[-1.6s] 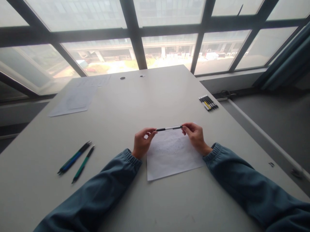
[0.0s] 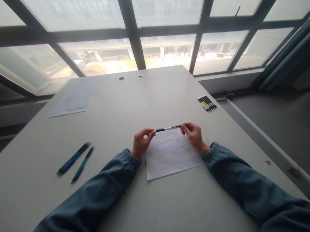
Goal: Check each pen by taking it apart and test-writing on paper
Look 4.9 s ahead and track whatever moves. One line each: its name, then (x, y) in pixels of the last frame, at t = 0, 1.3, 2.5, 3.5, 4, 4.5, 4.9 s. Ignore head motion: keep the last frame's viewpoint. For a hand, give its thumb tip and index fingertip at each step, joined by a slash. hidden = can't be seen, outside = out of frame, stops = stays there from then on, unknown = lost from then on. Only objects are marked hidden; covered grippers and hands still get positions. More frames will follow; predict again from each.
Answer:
left hand: (156, 132)/(155, 132) (155, 132)/(154, 136) (154, 131)/(155, 137) (155, 132)/(154, 139) (155, 132)/(154, 141) stops

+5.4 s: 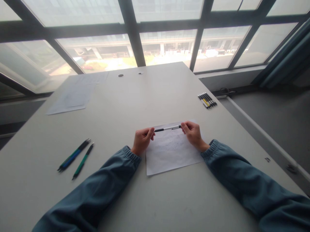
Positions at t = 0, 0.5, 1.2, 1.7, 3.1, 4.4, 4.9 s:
left hand: (154, 128)/(154, 138) (154, 129)/(154, 139) (157, 130)/(156, 126) (156, 131)/(156, 130) (157, 131)/(157, 131) (157, 131)/(156, 131) (153, 130)/(152, 140)

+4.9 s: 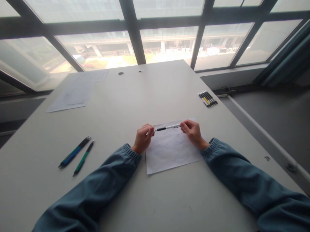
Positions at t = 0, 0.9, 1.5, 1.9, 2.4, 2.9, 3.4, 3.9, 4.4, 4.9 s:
clear pen with black grip: (170, 128) (174, 122) (173, 123) (172, 125) (179, 122) (179, 121) (176, 126) stops
thin ink refill: hidden (159, 122) (158, 123) (160, 124) (162, 125) (165, 130) (167, 135) (170, 133) (172, 134) (173, 133)
left hand: (153, 128)/(152, 138) (157, 129)/(158, 128) (154, 132)/(159, 126) (159, 130)/(158, 125) (157, 128)/(158, 128) (159, 132)/(159, 132) (162, 136)/(163, 137) (163, 135)/(164, 135) (161, 135)/(161, 136) (155, 129)/(156, 132)
right hand: (181, 123)/(181, 128) (186, 119)/(186, 126) (185, 120)/(185, 126) (183, 122)/(183, 126) (191, 118)/(190, 122) (189, 117)/(189, 120) (184, 123)/(183, 124) (175, 133)/(175, 134) (180, 132)/(180, 132) (187, 121)/(186, 125)

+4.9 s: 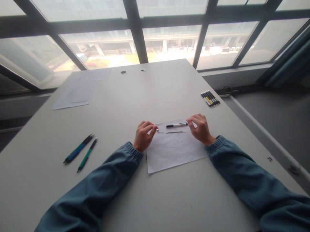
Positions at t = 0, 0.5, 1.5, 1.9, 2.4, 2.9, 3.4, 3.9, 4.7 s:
left hand: (157, 127)/(158, 130) (159, 131)/(158, 129) (161, 132)/(161, 132) (161, 132)/(161, 133) (161, 132)/(161, 133) (162, 131)/(161, 131) (163, 132)/(162, 132) (163, 133)/(164, 134) (164, 135)/(165, 135)
right hand: (189, 121)/(188, 124) (187, 121)/(186, 125) (180, 131)/(180, 132) (179, 132)/(181, 133) (179, 131)/(181, 133) (180, 129)/(180, 131) (179, 130)/(180, 131) (179, 132)/(179, 134) (177, 134)/(176, 136)

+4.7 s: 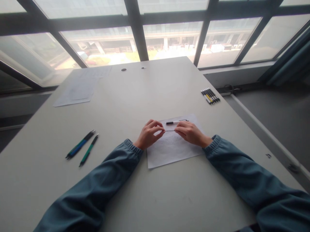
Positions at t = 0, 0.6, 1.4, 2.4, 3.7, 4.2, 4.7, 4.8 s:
thin ink refill: (170, 131) (173, 125) (174, 124) (171, 127) (170, 129) (167, 122) stops
left hand: (164, 132)/(165, 132) (157, 124)/(159, 123) (160, 129)/(160, 128) (163, 128)/(162, 127) (165, 131)/(166, 130) (161, 125)/(161, 126) stops
right hand: (177, 131)/(176, 133) (180, 127)/(178, 128) (180, 125)/(179, 126) (178, 127)/(177, 129) (177, 130)/(175, 130) (181, 124)/(177, 121) (179, 125)/(179, 126) (180, 124)/(180, 125)

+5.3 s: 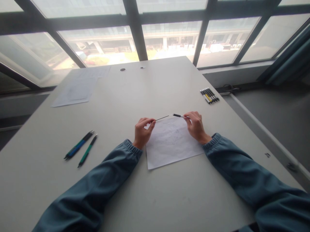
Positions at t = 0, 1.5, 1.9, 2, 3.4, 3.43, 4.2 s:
clear pen with black grip: (183, 117) (176, 124) (175, 126) (175, 126) (174, 128) (174, 128) (173, 126)
thin ink refill: (162, 117) (163, 125) (162, 126) (162, 126) hidden hidden hidden
left hand: (155, 122)/(156, 122) (162, 127)/(163, 126) (162, 128)/(162, 123) (162, 128)/(161, 124) (164, 131)/(161, 130) (164, 131)/(161, 130) (163, 128)/(161, 127)
right hand: (185, 117)/(183, 118) (178, 124)/(177, 125) (177, 127)/(177, 128) (177, 127)/(177, 128) (176, 129)/(176, 130) (176, 129)/(176, 130) (178, 126)/(176, 121)

